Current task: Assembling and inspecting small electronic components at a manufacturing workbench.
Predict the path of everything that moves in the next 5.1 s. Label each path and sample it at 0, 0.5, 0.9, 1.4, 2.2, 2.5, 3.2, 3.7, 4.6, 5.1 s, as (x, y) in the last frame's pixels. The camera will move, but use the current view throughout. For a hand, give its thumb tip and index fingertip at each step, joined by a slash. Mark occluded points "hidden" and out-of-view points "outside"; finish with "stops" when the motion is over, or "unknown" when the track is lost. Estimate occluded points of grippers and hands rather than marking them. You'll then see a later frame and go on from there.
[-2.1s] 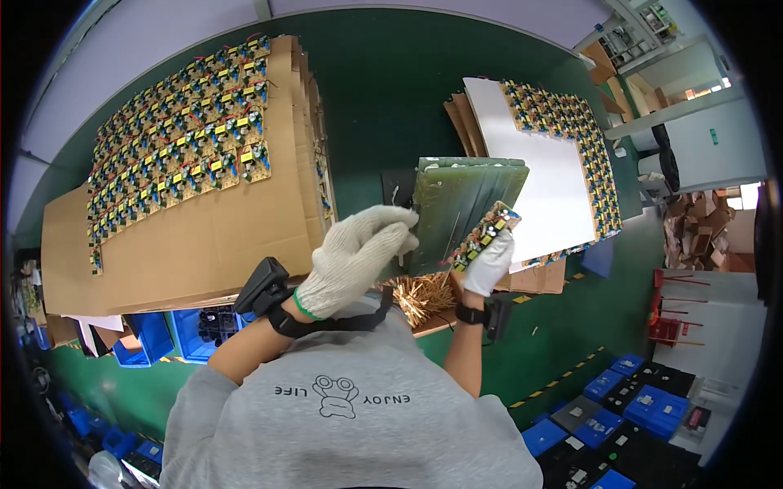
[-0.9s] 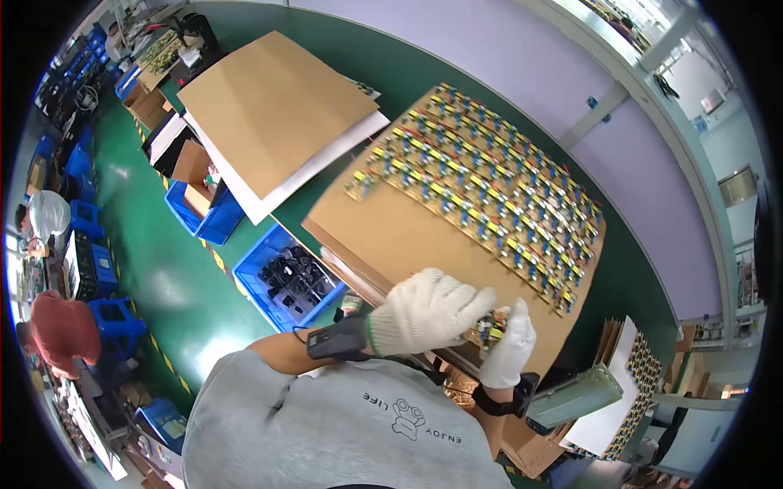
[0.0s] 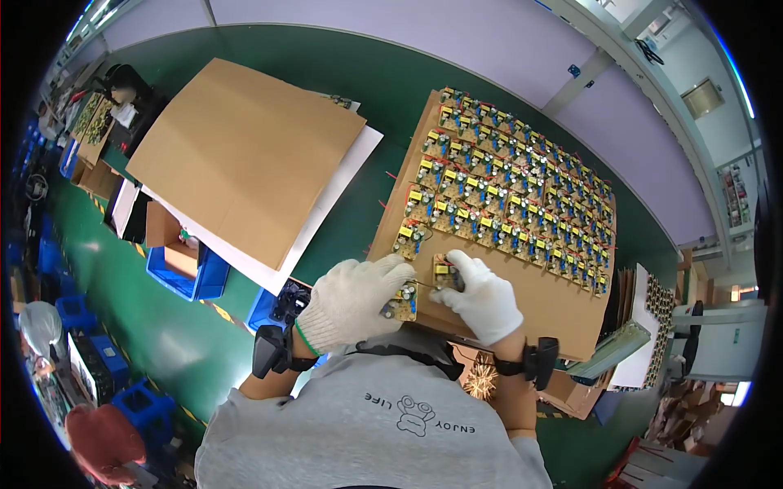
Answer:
yellow circuit board strip: (401, 302) (447, 318) (454, 326) (421, 317) (485, 301) (519, 322) (508, 322) (474, 322) (500, 313) (508, 292)
small yellow circuit board: (445, 271) (432, 248) stops
small yellow circuit board: hidden hidden hidden (471, 283) (459, 255) stops
small yellow circuit board: hidden hidden hidden hidden hidden hidden hidden (505, 309) (482, 263) (482, 263)
left hand: (392, 320)/(407, 277) (443, 322)/(452, 255) (438, 338)/(458, 289) (429, 331)/(433, 287) (477, 343)/(484, 302) (516, 358)/(546, 270) (492, 320)/(512, 289) (472, 328)/(487, 280) (484, 339)/(500, 284) (464, 280)/(476, 231)
right hand: (437, 297)/(453, 256) (452, 282)/(448, 282) (463, 294)/(453, 301) (465, 282)/(491, 255) (505, 272)/(477, 285) (568, 277)/(532, 291) (517, 282)/(504, 300) (513, 279)/(501, 290) (472, 313)/(482, 275) (489, 308)/(517, 268)

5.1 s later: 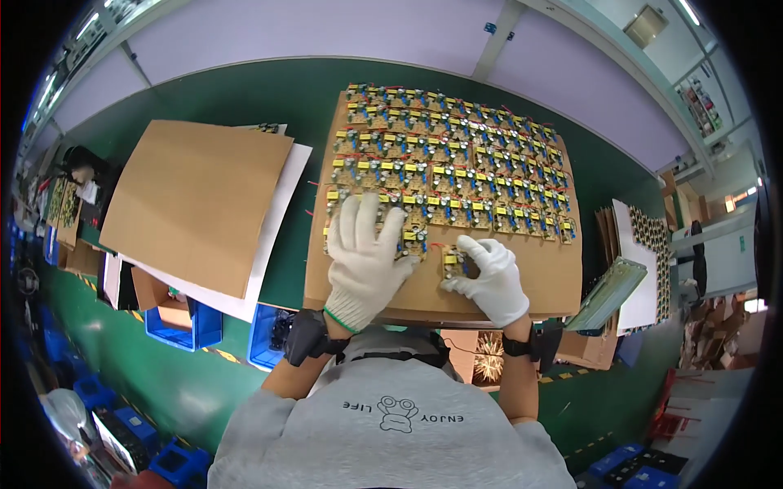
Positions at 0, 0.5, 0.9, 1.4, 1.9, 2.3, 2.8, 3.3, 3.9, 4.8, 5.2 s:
yellow circuit board strip: (455, 263) (441, 243) stops
yellow circuit board strip: hidden hidden hidden (620, 221) (648, 236) (605, 306) (605, 302) (600, 302) (618, 303) (610, 295) (607, 297)
left hand: (408, 263)/(398, 212) (393, 257)/(380, 204) (492, 279)/(513, 245) (545, 276)/(553, 267) (551, 270)/(559, 261) (550, 266)/(557, 258) (553, 264)/(558, 256) (561, 272)/(566, 259) (616, 310)/(609, 291) (595, 305)/(591, 278) (596, 305)/(590, 280)
right hand: (446, 284)/(462, 236) (506, 262)/(534, 228) (638, 247)/(643, 252) (610, 224)/(620, 230) (643, 239)/(642, 236) (598, 306)/(601, 308) (601, 300)/(605, 302) (601, 296)/(598, 307) (616, 307)/(614, 299) (602, 303)/(606, 304) (610, 300)/(606, 303)

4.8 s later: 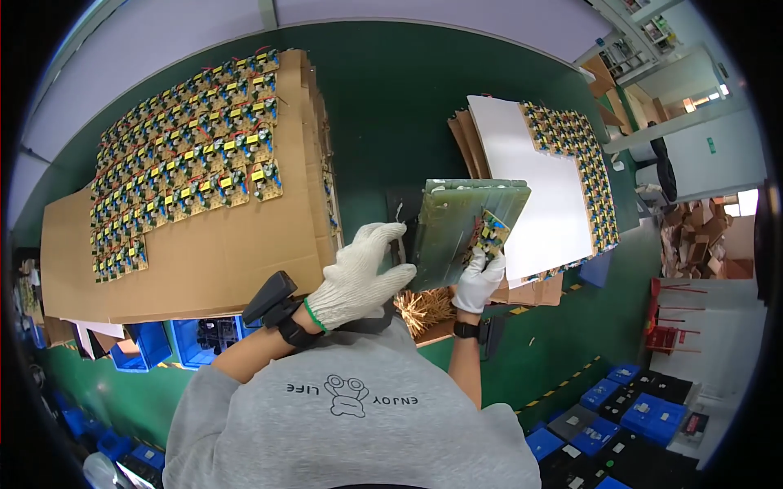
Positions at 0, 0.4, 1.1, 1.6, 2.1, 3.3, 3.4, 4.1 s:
yellow circuit board strip: (488, 236) (487, 238) (477, 244) (402, 266) (273, 262) (171, 313) (171, 312) (167, 301)
small yellow circuit board: hidden hidden hidden hidden hidden (182, 240) (182, 240) (152, 252)
left hand: (406, 270)/(398, 228) (406, 270)/(398, 231) (440, 287)/(428, 233) (359, 252)/(372, 219) (230, 265)/(225, 228) (171, 322)/(161, 286) (172, 321)/(162, 285) (184, 303)/(158, 249)
right hand: (474, 249)/(484, 249) (489, 242)/(489, 246) (487, 248)/(481, 236) (402, 222)/(395, 233) (303, 213)/(285, 232) (193, 266)/(183, 226) (190, 265)/(182, 224) (189, 250)/(197, 277)

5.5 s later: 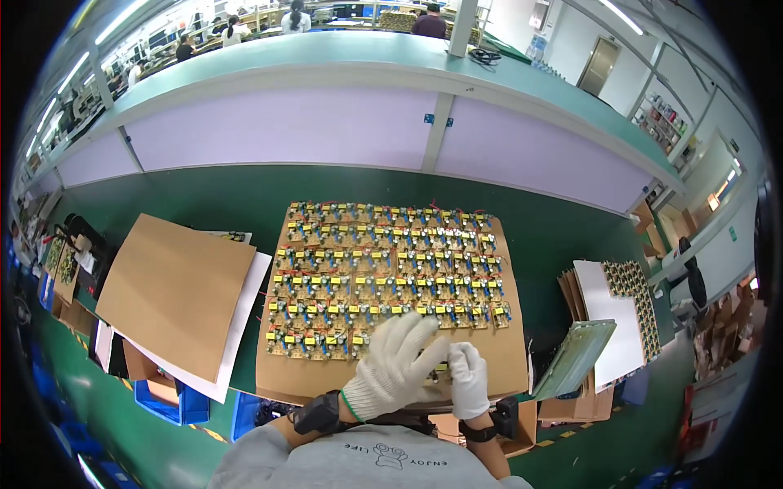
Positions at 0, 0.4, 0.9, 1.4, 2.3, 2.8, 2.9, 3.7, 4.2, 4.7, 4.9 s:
yellow circuit board strip: (439, 369) (428, 392) hidden hidden (464, 379) (433, 346) (434, 347) (444, 347) stops
small yellow circuit board: hidden (460, 385) (449, 366) (425, 347) stops
yellow circuit board strip: hidden hidden hidden hidden hidden hidden hidden (602, 279) (602, 288) (584, 365) (580, 372)
left hand: (436, 379)/(446, 332) (441, 408)/(443, 351) (408, 402)/(421, 376) (439, 411)/(463, 368) (425, 368)/(427, 340) (425, 363)/(426, 336) (419, 363)/(422, 335) (504, 362)/(503, 355) (507, 361)/(507, 355) (508, 352)/(510, 345) (505, 354)/(508, 346)
right hand: (448, 347)/(442, 353) (456, 360)/(442, 371) (445, 387)/(459, 350) (465, 357)/(476, 331) (458, 387)/(460, 360) (437, 360)/(436, 332) (436, 360)/(437, 328) (596, 280)/(605, 282) (596, 292)/(596, 289) (578, 368)/(582, 372) (573, 372)/(578, 378)

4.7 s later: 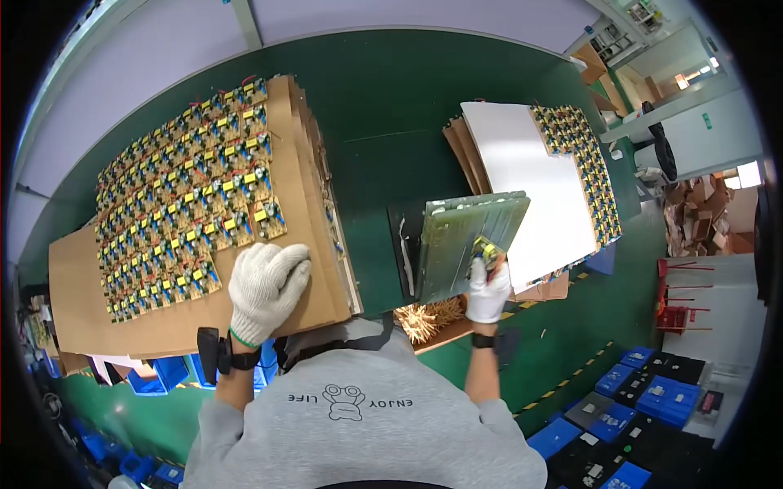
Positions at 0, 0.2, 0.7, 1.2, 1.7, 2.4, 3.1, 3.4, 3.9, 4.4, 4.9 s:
yellow circuit board strip: (488, 253) (486, 262) (490, 257) (487, 255) (449, 268) (398, 253) (386, 258) (397, 258) (466, 265) (489, 244) (494, 247)
left hand: (305, 265)/(303, 256) (304, 267)/(304, 257) (306, 268)/(303, 257) (305, 269)/(303, 259) (399, 301)/(394, 250) (411, 274)/(408, 239) (371, 276)/(378, 240) (371, 267)/(371, 234) (409, 307)/(393, 253) (394, 288)/(383, 244) (398, 293)/(394, 256)
right hand: (478, 259)/(488, 262) (473, 263)/(485, 270) (477, 258)/(489, 261) (496, 250)/(495, 253) (463, 260)/(459, 260) (410, 260)/(415, 239) (433, 259)/(435, 251) (427, 275)/(434, 258) (483, 264)/(471, 256) (475, 251)/(485, 252) (501, 241)/(499, 244)

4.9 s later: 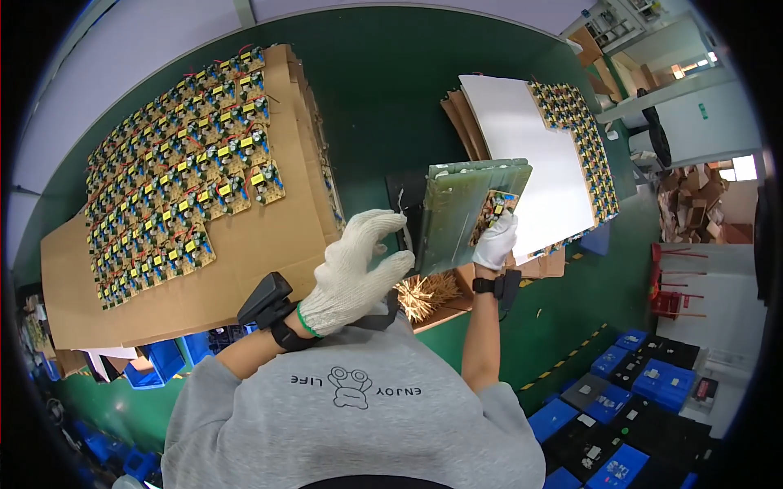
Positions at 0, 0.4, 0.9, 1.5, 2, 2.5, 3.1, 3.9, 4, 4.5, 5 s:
yellow circuit board strip: (494, 216) (479, 230) (384, 267) (249, 311) (234, 313) (232, 281) (222, 281) (218, 292) (206, 292) (215, 306) (277, 275)
small yellow circuit board: hidden hidden hidden (224, 258) (222, 242) (225, 251) (212, 237) (190, 246) stops
small yellow circuit board: hidden hidden hidden hidden hidden hidden hidden (265, 276) (258, 266) (259, 243) (238, 222)
left hand: (402, 257)/(396, 218) (431, 276)/(421, 222) (370, 291)/(354, 236) (252, 329)/(236, 290) (243, 334)/(226, 285) (238, 302)/(217, 266) (230, 306)/(210, 264) (237, 292)/(211, 261) (224, 291)/(197, 259) (237, 308)/(209, 268) (287, 316)/(254, 244)
right hand: (501, 211)/(498, 213) (503, 224)/(488, 213) (412, 226)/(413, 249) (248, 242)/(272, 233) (258, 255)/(255, 214) (274, 257)/(255, 227) (255, 243)/(237, 215) (265, 226)/(270, 257) (262, 222)/(276, 239) (276, 266)/(265, 207) (263, 270)/(274, 263)

